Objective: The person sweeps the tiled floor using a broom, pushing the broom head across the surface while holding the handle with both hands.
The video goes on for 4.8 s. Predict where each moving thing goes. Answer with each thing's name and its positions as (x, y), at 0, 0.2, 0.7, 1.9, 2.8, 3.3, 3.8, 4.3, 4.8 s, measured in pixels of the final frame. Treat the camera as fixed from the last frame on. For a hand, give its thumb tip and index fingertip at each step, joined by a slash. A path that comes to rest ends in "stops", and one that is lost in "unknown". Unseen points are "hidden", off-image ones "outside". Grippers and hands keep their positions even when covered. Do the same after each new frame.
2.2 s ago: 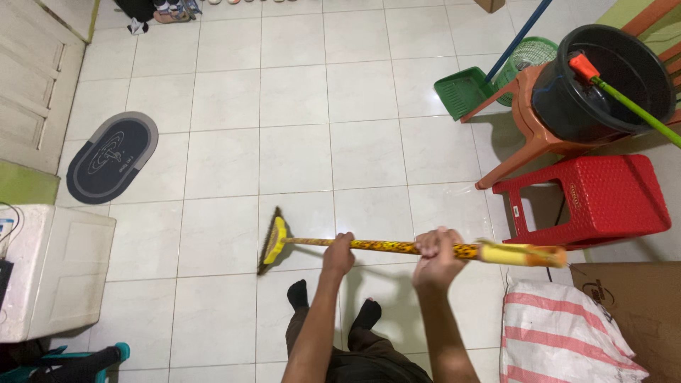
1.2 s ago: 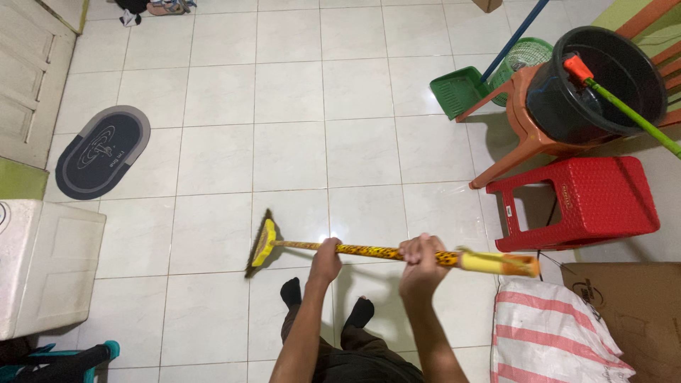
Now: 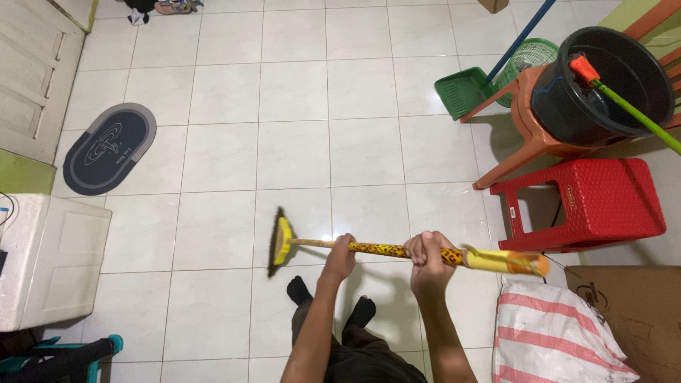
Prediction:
yellow broom with leopard-print handle: (372, 249) (395, 247) (376, 250) (359, 242) (371, 246) (346, 246) (374, 243) (404, 231) (410, 202)
left hand: (353, 249)/(354, 241) (378, 247)/(378, 240) (357, 252)/(356, 246) (343, 238)/(351, 234) (350, 244)/(355, 239) (328, 247)/(333, 238) (351, 242)/(354, 238) (374, 238)/(380, 228) (379, 216)/(382, 209)
right hand: (427, 234)/(429, 255) (455, 237)/(455, 261) (452, 234)/(449, 256) (408, 244)/(401, 267) (432, 249)/(425, 274) (401, 244)/(395, 266) (442, 236)/(436, 261) (462, 213)/(460, 235) (486, 162)/(490, 182)

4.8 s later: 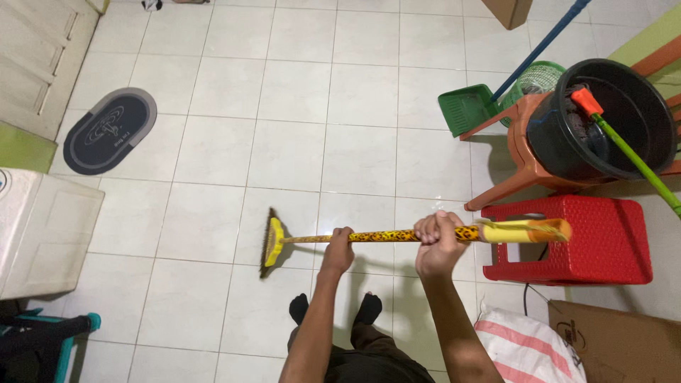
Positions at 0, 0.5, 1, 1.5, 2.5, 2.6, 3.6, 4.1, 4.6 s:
yellow broom with leopard-print handle: (372, 236) (387, 231) (377, 236) (412, 248) (441, 246) (441, 246) (453, 270) (401, 291) (428, 301)
left hand: (348, 242)/(352, 234) (363, 240)/(367, 232) (351, 243)/(356, 234) (382, 251)/(387, 243) (406, 249)/(411, 240) (406, 251)/(408, 241) (413, 267)/(417, 260) (370, 285)/(377, 274) (391, 290)/(399, 282)
right hand: (443, 212)/(444, 233) (443, 208)/(447, 229) (451, 213)/(452, 233) (484, 235)/(485, 256) (529, 236)/(532, 262) (541, 234)/(540, 259) (569, 275)/(566, 301) (479, 304)/(476, 328) (540, 334)/(533, 359)

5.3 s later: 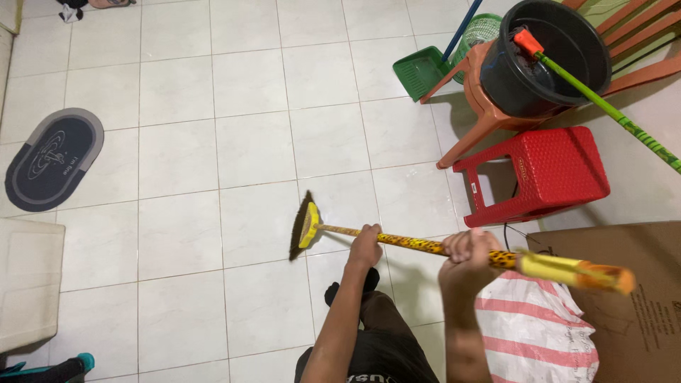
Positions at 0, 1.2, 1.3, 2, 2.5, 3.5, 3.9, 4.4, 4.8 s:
yellow broom with leopard-print handle: (402, 242) (404, 220) (397, 220) (428, 198) (412, 199) (415, 206) (451, 185) (421, 204) (458, 185)
left hand: (373, 244)/(380, 233) (375, 227)/(377, 221) (366, 226)/(370, 219) (396, 210)/(398, 203) (379, 217)/(381, 207) (383, 223)/(384, 212) (414, 201)/(417, 194) (389, 221)/(389, 209) (419, 204)/(422, 194)
right hand: (473, 230)/(473, 257) (470, 200)/(472, 221) (467, 195)/(469, 216) (497, 163)/(499, 186) (483, 158)/(487, 179) (487, 167)/(493, 186) (541, 141)/(544, 167) (497, 160)/(502, 180) (554, 140)/(556, 164)

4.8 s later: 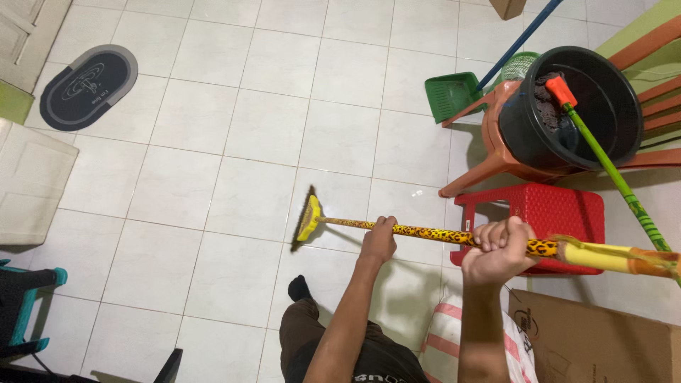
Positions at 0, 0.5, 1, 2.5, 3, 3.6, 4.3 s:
yellow broom with leopard-print handle: (419, 232) (378, 235) (410, 236) (331, 245) (313, 224) (319, 227) (336, 240)
left hand: (387, 236)/(393, 227) (350, 240)/(356, 229) (384, 234)/(387, 229) (321, 233)/(331, 232) (299, 218)/(312, 212) (308, 220)/(319, 216) (326, 230)/(334, 229)
right hand: (513, 219)/(506, 246) (452, 225)/(448, 248) (506, 231)/(499, 258) (369, 267)/(349, 287) (354, 248)/(339, 267) (366, 253)/(351, 274) (384, 268)/(367, 290)

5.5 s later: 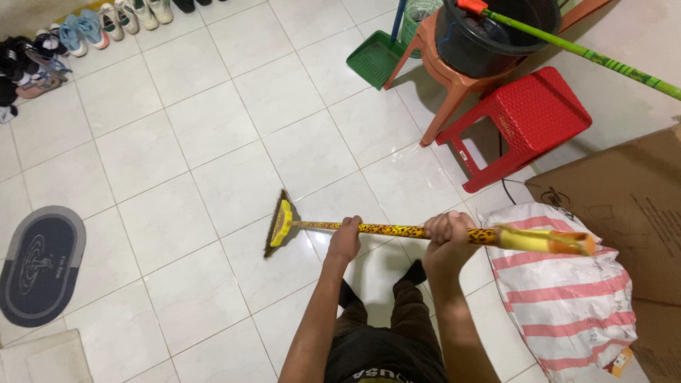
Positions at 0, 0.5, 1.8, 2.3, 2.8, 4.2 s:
yellow broom with leopard-print handle: (383, 230) (420, 231) (411, 213) (428, 201) (407, 213) (414, 205)
left hand: (353, 234)/(359, 225) (389, 233)/(395, 225) (380, 226)/(383, 214) (401, 211)/(400, 204) (377, 226)/(379, 217) (382, 221)/(383, 215)
right hand: (454, 215)/(455, 238) (501, 220)/(500, 246) (475, 182)/(482, 198) (488, 167)/(494, 186) (455, 183)/(463, 203) (468, 167)/(476, 185)

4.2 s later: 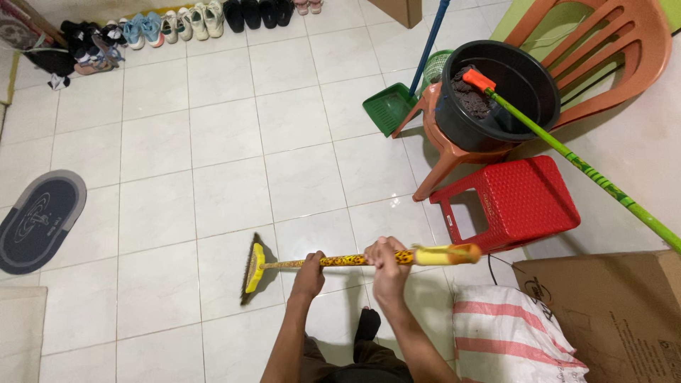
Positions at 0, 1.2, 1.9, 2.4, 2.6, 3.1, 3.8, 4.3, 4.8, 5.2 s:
yellow broom with leopard-print handle: (340, 261) (369, 257) (352, 261) (373, 272) (357, 278) (342, 287) (327, 283) (383, 264) (383, 262) (426, 243)
left hand: (320, 266)/(323, 260) (350, 261)/(353, 251) (333, 270)/(336, 260) (361, 273)/(363, 266) (342, 280)/(345, 272) (331, 286)/(333, 277) (312, 283)/(316, 273) (364, 268)/(364, 261) (359, 269)/(361, 259) (396, 250)/(397, 242)
right hand: (384, 240)/(386, 261) (420, 241)/(420, 263) (404, 237)/(407, 258) (454, 262)/(450, 292) (431, 267)/(427, 291) (395, 276)/(392, 301) (370, 270)/(367, 294) (455, 246)/(453, 269) (438, 237)/(440, 259) (507, 208)/(507, 235)

